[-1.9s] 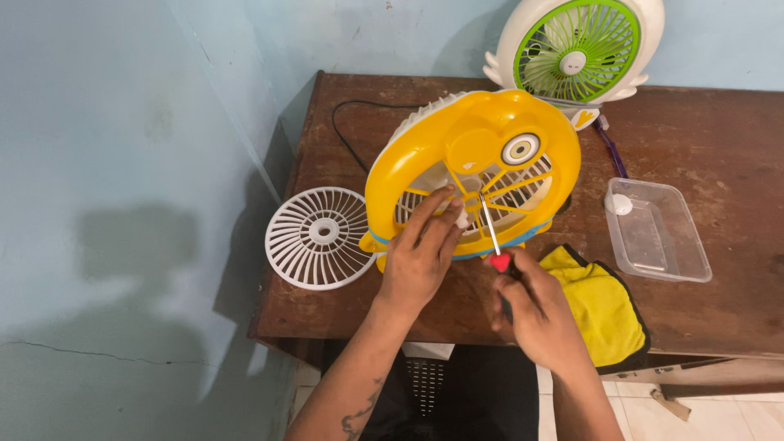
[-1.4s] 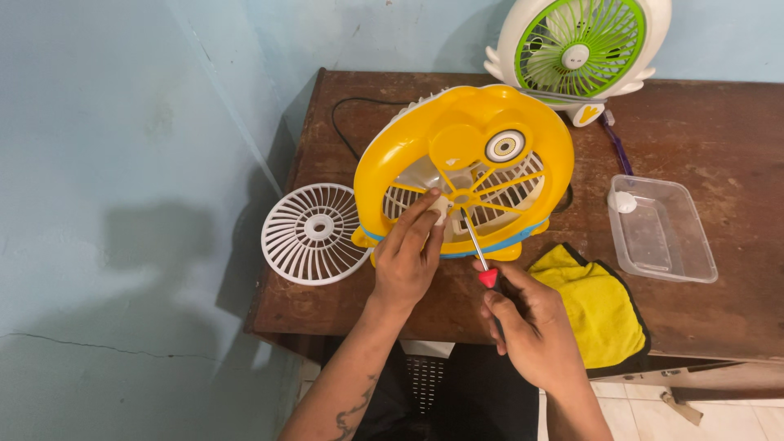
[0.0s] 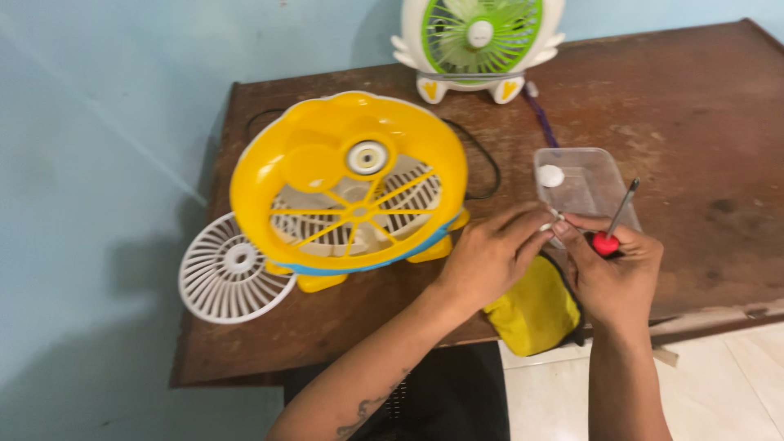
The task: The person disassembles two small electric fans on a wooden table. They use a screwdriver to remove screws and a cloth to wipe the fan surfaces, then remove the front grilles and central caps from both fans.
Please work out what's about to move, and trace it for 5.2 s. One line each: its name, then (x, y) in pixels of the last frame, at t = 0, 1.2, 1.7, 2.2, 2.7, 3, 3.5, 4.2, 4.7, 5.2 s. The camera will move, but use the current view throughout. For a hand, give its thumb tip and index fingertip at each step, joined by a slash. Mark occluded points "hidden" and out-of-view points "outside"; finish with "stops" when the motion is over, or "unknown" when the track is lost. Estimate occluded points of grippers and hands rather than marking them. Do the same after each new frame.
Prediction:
red and black screwdriver: (606, 241) (619, 207) (608, 207) (593, 199) (602, 189) (576, 195) (489, 218) (503, 241) stops
yellow cloth with black trim: (534, 306) (534, 306) (534, 306) (534, 306) (534, 306) (534, 306) (501, 308) (481, 319) (467, 328) (446, 331)
small white tissue wad: (550, 220) (580, 196) (569, 213) stops
clear plastic container: (584, 196) (584, 196) (584, 196) (560, 188) (554, 188) (546, 216) stops
left hand: (547, 237)/(548, 219) (558, 207)/(553, 198) (542, 209)/(542, 205) (537, 217)/(556, 212) (553, 227)/(573, 213) (514, 265)/(524, 247) (492, 342)/(486, 295) (452, 321)/(441, 275) (430, 333)/(426, 294) (406, 322)/(386, 314)
right hand: (562, 227)/(564, 221) (597, 191)/(608, 199) (590, 200)/(597, 192) (589, 209)/(589, 194) (587, 192)/(596, 181) (564, 204)/(571, 184) (485, 231)/(492, 215) (486, 300)/(505, 285) (453, 301)/(455, 273) (448, 300)/(457, 276)

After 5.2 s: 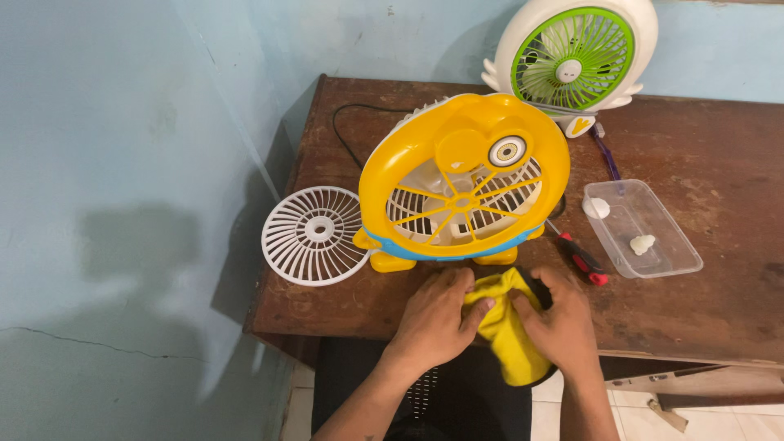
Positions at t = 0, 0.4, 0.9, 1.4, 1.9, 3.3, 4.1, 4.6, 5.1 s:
yellow cartoon desk fan: (463, 181) (463, 181) (463, 181) (463, 181) (469, 177) (461, 183) (468, 179) (465, 185) (484, 184)
yellow cloth with black trim: (512, 323) (493, 315) (483, 321) (484, 317) (607, 164) (576, 153) (593, 160) (526, 167) (554, 161)
left hand: (488, 301)/(468, 292) (489, 309)/(474, 289) (489, 313)/(463, 261) (464, 317)/(454, 294) (449, 190)/(401, 99) (480, 179)/(432, 85) (490, 196)/(465, 78) (472, 175)/(420, 63) (472, 188)/(465, 103)
right hand: (518, 295)/(531, 274) (517, 316)/(526, 286) (485, 336)/(496, 288) (478, 319)/(494, 297) (475, 148)/(485, 104) (567, 146)/(572, 126) (585, 165)/(583, 118) (495, 162)/(514, 143) (534, 169)/(553, 135)

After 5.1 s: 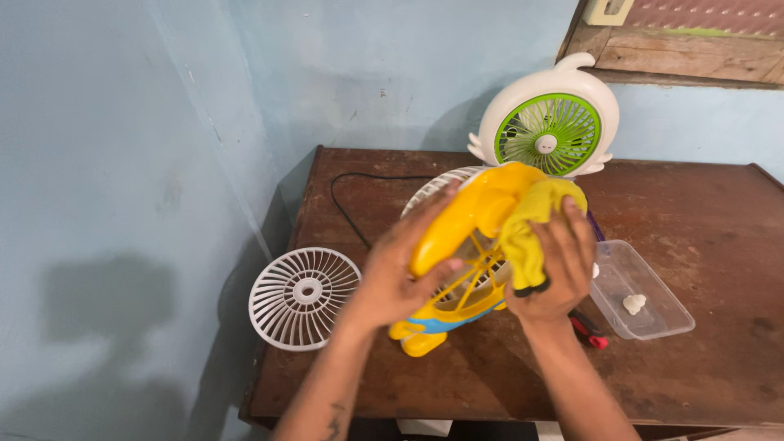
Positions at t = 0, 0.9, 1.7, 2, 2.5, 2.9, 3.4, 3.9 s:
yellow cartoon desk fan: (472, 251) (478, 255) (495, 248) (491, 247) (495, 236) (490, 243) (490, 240) (498, 226)
yellow cloth with black trim: (535, 230) (525, 224) (472, 286) (520, 266) (463, 289) (469, 243) (469, 320) (469, 292)
left hand: (462, 263)/(450, 186) (457, 283)/(454, 200) (469, 292)/(447, 200) (465, 287)/(453, 205) (418, 307)/(422, 197) (422, 328)/(436, 218) (423, 335)/(442, 221) (426, 334)/(447, 228)
right hand: (518, 243)/(532, 211) (501, 259)/(488, 222) (462, 293)/(483, 253) (513, 269)/(547, 218) (428, 328)/(427, 287) (457, 256)/(473, 210) (443, 335)/(439, 309) (437, 329)/(436, 281)

